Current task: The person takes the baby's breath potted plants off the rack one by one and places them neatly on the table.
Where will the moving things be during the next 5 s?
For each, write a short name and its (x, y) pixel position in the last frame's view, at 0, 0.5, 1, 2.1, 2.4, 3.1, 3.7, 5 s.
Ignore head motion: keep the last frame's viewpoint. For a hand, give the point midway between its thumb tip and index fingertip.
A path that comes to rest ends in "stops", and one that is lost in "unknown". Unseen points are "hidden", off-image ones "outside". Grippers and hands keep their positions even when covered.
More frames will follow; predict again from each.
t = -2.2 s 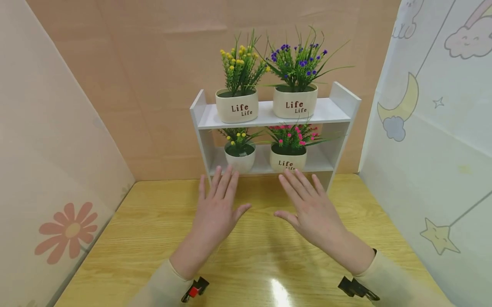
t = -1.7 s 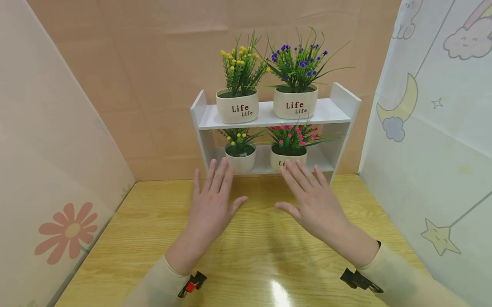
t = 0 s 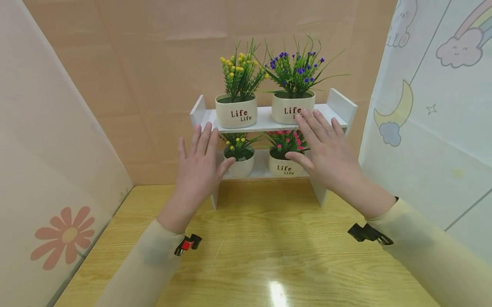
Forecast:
right hand: (297, 135) (303, 121) (311, 106) (311, 90) (306, 90) (301, 94) (301, 94) (304, 90)

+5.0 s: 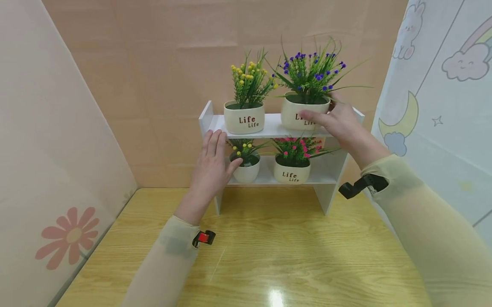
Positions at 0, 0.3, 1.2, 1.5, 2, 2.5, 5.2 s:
purple flowers in cream oval pot: (306, 103) (308, 105) (318, 115) (325, 122) (335, 138) (340, 158) hidden
right hand: (312, 98) (315, 99) (326, 112) (335, 118) (341, 139) (347, 162) unknown

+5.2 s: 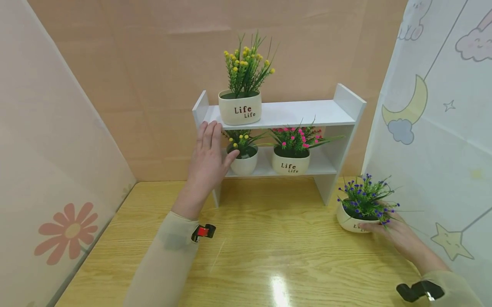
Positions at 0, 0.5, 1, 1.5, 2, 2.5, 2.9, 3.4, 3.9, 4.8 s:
purple flowers in cream oval pot: hidden (362, 212) (361, 213) (360, 214) (359, 214) (351, 224) stops

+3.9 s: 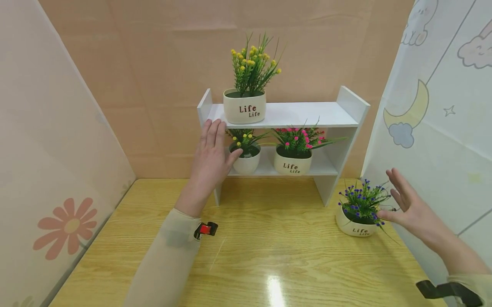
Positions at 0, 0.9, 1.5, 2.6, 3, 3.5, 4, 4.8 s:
right hand: (396, 191) (366, 164) (334, 131) (293, 93) (280, 90) (267, 90) (260, 93) (251, 96)

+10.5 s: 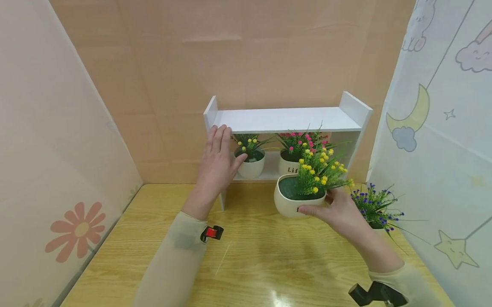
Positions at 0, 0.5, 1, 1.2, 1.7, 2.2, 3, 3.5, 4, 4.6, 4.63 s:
yellow flowers in cream oval pot: (302, 189) (302, 197) (303, 203) (304, 205) (307, 208) (310, 212) (317, 216) stops
right hand: (310, 196) (308, 204) (310, 212) (312, 213) (315, 215) (320, 219) (328, 230) (328, 222) stops

